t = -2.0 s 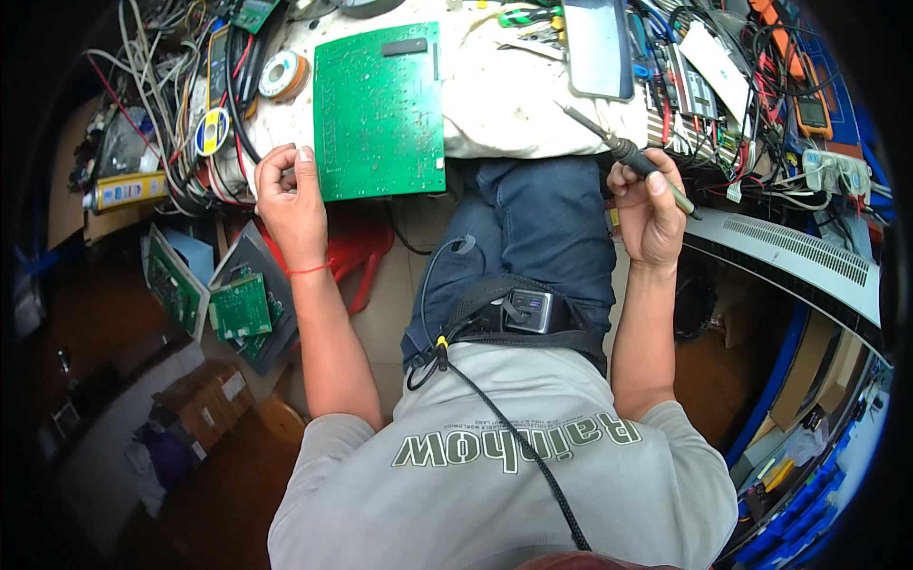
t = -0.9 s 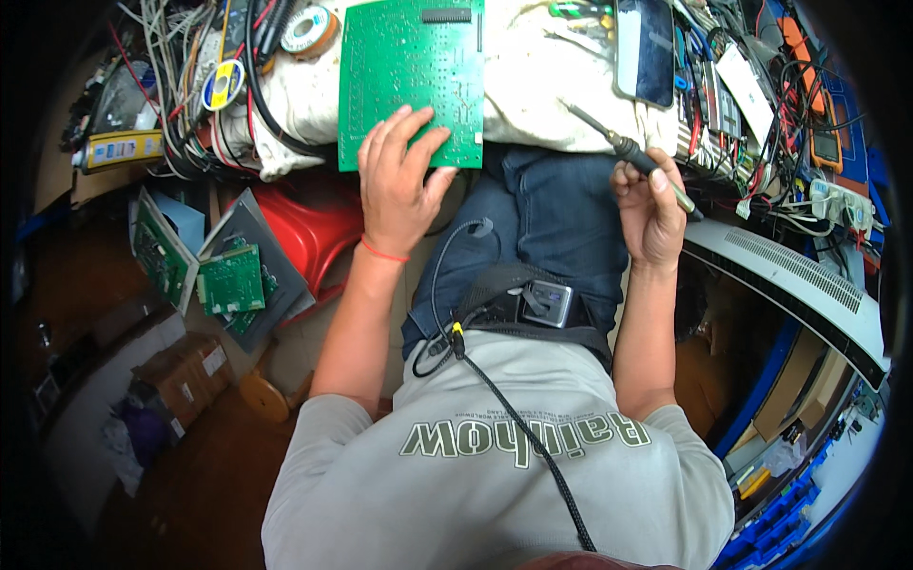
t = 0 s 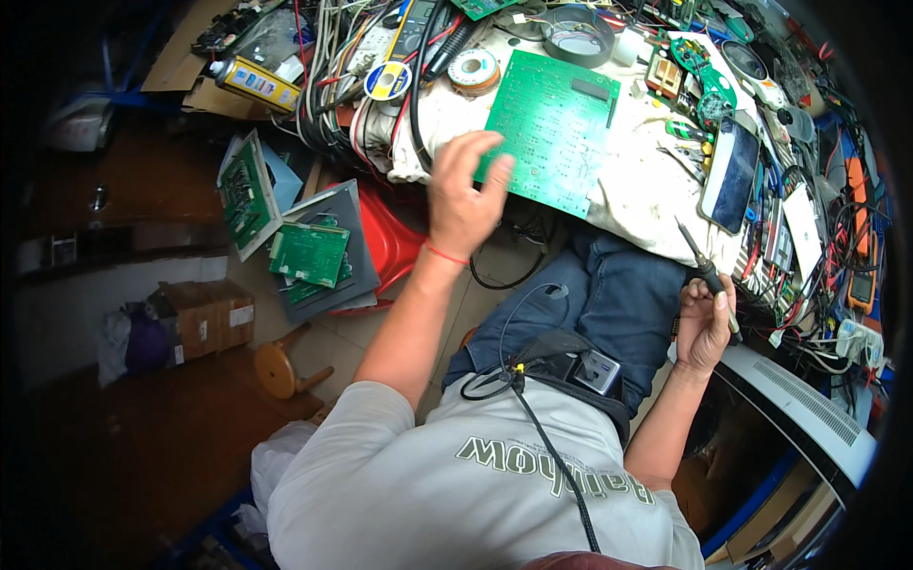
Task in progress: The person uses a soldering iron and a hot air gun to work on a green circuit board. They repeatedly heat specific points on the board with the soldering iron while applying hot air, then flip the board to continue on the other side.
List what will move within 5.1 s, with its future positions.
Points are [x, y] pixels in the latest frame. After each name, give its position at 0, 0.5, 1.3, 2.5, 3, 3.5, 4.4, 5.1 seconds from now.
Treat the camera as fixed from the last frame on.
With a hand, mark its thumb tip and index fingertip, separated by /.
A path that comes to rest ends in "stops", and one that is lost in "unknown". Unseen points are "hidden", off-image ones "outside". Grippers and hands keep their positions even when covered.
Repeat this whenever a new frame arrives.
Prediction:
soldering iron: [708, 272] [708, 280] [718, 280] [682, 286] [694, 315] [711, 222] [636, 208] [631, 208]
black desoldering pump: [448, 48] [445, 16] [429, 146] [569, 310] [567, 338] [545, 244] [454, 158] [450, 96]
left hand: [510, 161]/[498, 141] [466, 50]/[445, 37] [428, 197]/[418, 182] [543, 300]/[544, 295] [595, 353]/[588, 356] [550, 250]/[535, 243] [434, 143]/[462, 143] [398, 93]/[447, 73]
right hand: [723, 298]/[719, 270] [722, 303]/[719, 278] [732, 305]/[730, 275] [711, 333]/[697, 284] [695, 396]/[707, 330] [747, 257]/[724, 220] [643, 218]/[643, 201] [638, 219]/[636, 203]

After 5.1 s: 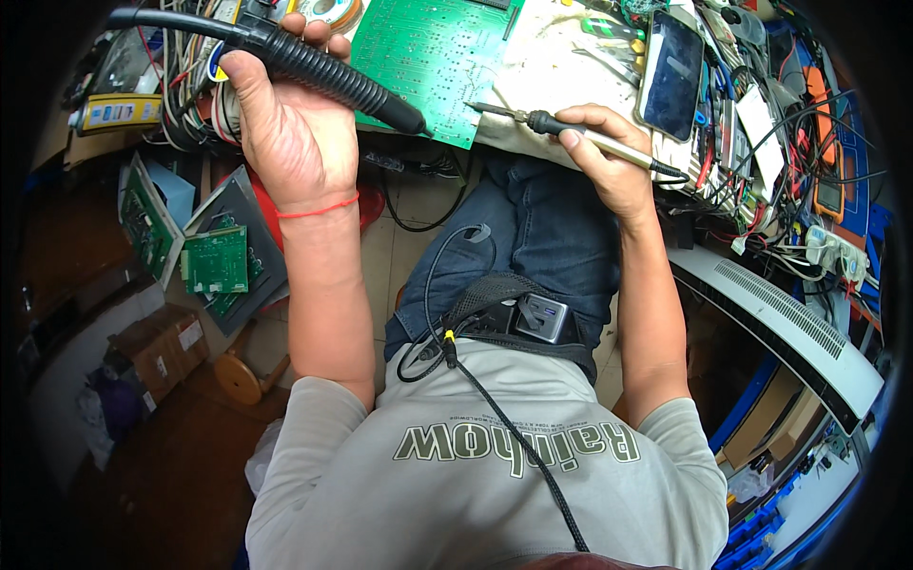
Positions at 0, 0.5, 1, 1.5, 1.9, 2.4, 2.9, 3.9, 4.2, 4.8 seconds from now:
soldering iron: [549, 124] [547, 125] [544, 131] [542, 134] [541, 135] [541, 134] [540, 135] [665, 134] [655, 200] [621, 238]
black desoldering pump: [278, 51] [286, 74] [294, 65] [318, 45] [320, 46] [328, 50] [332, 51] [345, 185] [510, 243] [509, 249]
left hand: [212, 75]/[278, 25] [203, 89]/[270, 41] [207, 84]/[283, 24] [227, 94]/outside [230, 122]/[321, 3] [241, 129]/[336, 2] [251, 117]/[345, 5] [370, 248]/[373, 132] [527, 237]/[505, 222] [589, 297]/[585, 293]
right hand: [559, 135]/[555, 117] [557, 139]/[555, 119] [554, 149]/[554, 128] [553, 152]/[552, 131] [552, 153]/[552, 132] [552, 151]/[550, 132] [550, 153]/[550, 132] [700, 170]/[679, 125] [739, 261]/[677, 182] [643, 318]/[636, 250]

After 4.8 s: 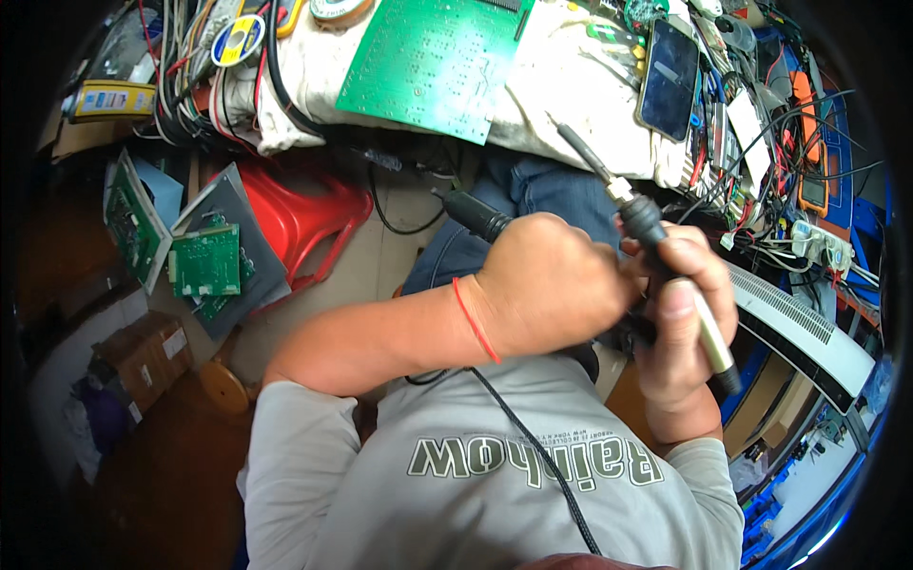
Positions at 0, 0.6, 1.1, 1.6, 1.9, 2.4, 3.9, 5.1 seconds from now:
soldering iron: [645, 225] [560, 138] [556, 136] [556, 136] [555, 138] [554, 139] [580, 136] [609, 125]
black desoldering pump: [521, 242] [284, 130] [297, 76] [314, 67] [308, 65] [307, 67] [242, 148] [222, 208]
thin silver solder wire: hidden hidden hidden hidden hidden hidden [227, 109] [423, 155]
left hand: [600, 288]/[597, 284] [215, 168]/[286, 86] [191, 112]/[295, 37] [226, 72]/[320, 31] [215, 78]/[310, 23] [215, 80]/[309, 28] [262, 135]/[253, 144] [240, 178]/[240, 169]
right hand: [667, 298]/[659, 235] [569, 157]/[570, 134] [567, 152]/[564, 131] [565, 154]/[563, 130] [565, 157]/[564, 133] [562, 160]/[562, 135] [589, 152]/[587, 129] [588, 169]/[591, 164]

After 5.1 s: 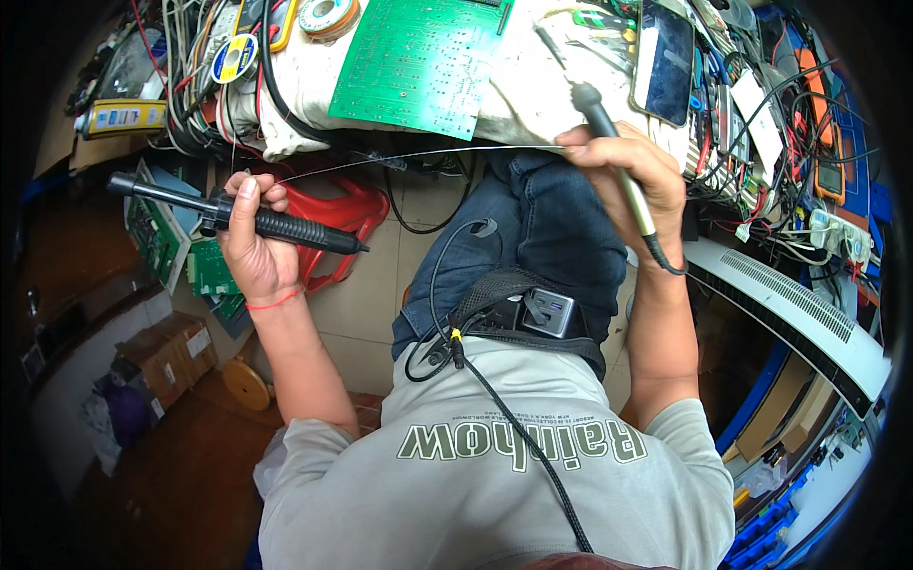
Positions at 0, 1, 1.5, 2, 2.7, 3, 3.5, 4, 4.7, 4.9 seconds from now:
soldering iron: [593, 111] [622, 131] [562, 100] [557, 119] [548, 122] stops
black desoldering pump: [228, 214] [273, 233] [399, 158] [408, 128] [414, 124] [419, 122] [426, 118] [364, 167] [371, 179] [353, 174]
thin silver solder wire: [407, 155] [427, 180] [453, 135] [454, 106] [455, 106] [457, 106] [459, 106] [411, 150] [416, 161] hidden
left hand: [244, 186]/[244, 178] [301, 206]/[295, 195] [444, 146]/[431, 149] [430, 121]/[406, 131] [438, 118]/[415, 126] [440, 118]/[417, 126] [435, 124]/[418, 127] [398, 161]/[388, 165] [400, 172]/[390, 171] [391, 166]/[378, 156]
right hand: [576, 159]/[576, 153] [594, 188]/[600, 185] [561, 146]/[555, 103] [592, 128]/[569, 107] [576, 131]/[558, 112] [575, 133]/[556, 113] [570, 135]/[555, 114] [574, 136]/[557, 114] [566, 144]/[553, 122] [567, 144]/[554, 121]

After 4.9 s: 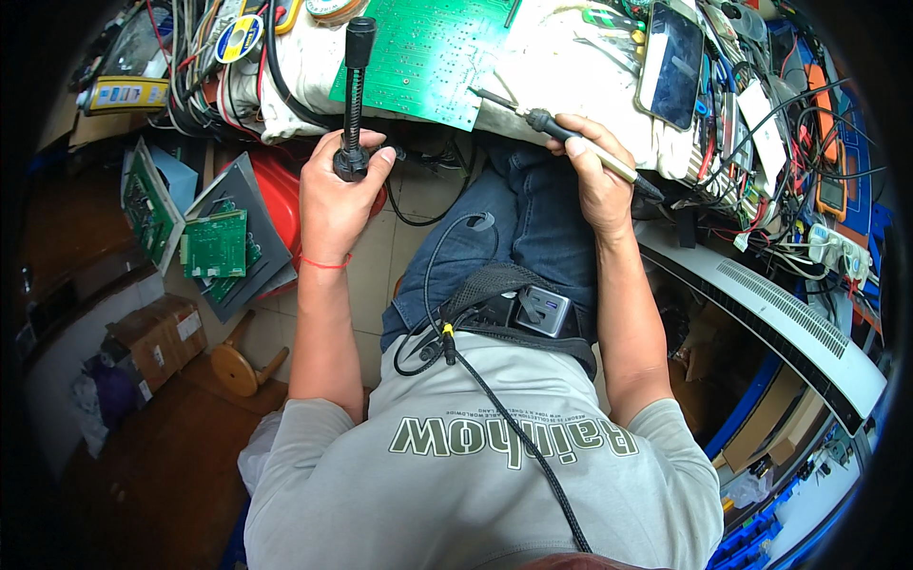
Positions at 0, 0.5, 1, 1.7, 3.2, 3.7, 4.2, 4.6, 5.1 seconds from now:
soldering iron: [546, 123] [550, 120] [552, 117] [550, 119] [544, 123] [544, 124] [545, 125] [546, 126] [643, 134]
black desoldering pump: [351, 160] [360, 157] [340, 144] [285, 137] [337, 67] [357, 75] [360, 77] [353, 79] [202, 231]
left hand: [390, 153]/[377, 143] [399, 152]/[385, 145] [391, 131]/[381, 124] [325, 104]/[325, 83] [310, 98]/[329, 22] [318, 132]/[358, 29] [357, 113]/[342, 29] [353, 107]/[347, 36] [181, 346]/[190, 184]
right hand: [570, 141]/[558, 117] [575, 132]/[560, 111] [583, 128]/[563, 108] [574, 132]/[561, 110] [568, 137]/[555, 116] [567, 139]/[555, 114] [568, 138]/[556, 116] [569, 140]/[557, 118] [683, 169]/[656, 125]

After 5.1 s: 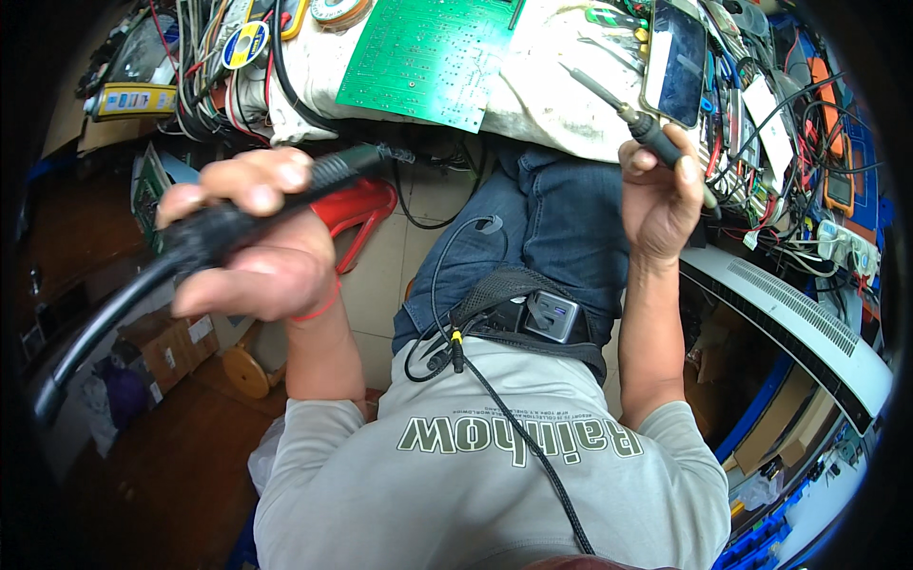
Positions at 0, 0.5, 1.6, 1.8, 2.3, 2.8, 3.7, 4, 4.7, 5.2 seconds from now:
soldering iron: [649, 133] [648, 179] [678, 121] [628, 81] [567, 53] [564, 55] [567, 55] [568, 59] [537, 32] [519, 38]
black desoldering pump: [211, 235] [525, 235] [398, 176] [339, 186] [359, 177] [364, 165] [362, 160] [349, 164] [342, 152] [352, 135]
left hand: [191, 347]/[199, 189] [537, 221]/[523, 211] [443, 166]/[417, 168] [377, 162]/[359, 172] [395, 158]/[380, 167] [403, 145]/[387, 157] [403, 145]/[386, 155] [380, 140]/[368, 156] [373, 125]/[362, 137] [389, 111]/[376, 125]
right hand: [690, 167]/[662, 123] [701, 242]/[671, 172] [718, 176]/[700, 127] [641, 113]/[637, 84] [542, 93]/[533, 75] [542, 98]/[538, 83] [545, 95]/[537, 81] [538, 96]/[540, 87] [521, 78]/[519, 69] [516, 92]/[510, 78]

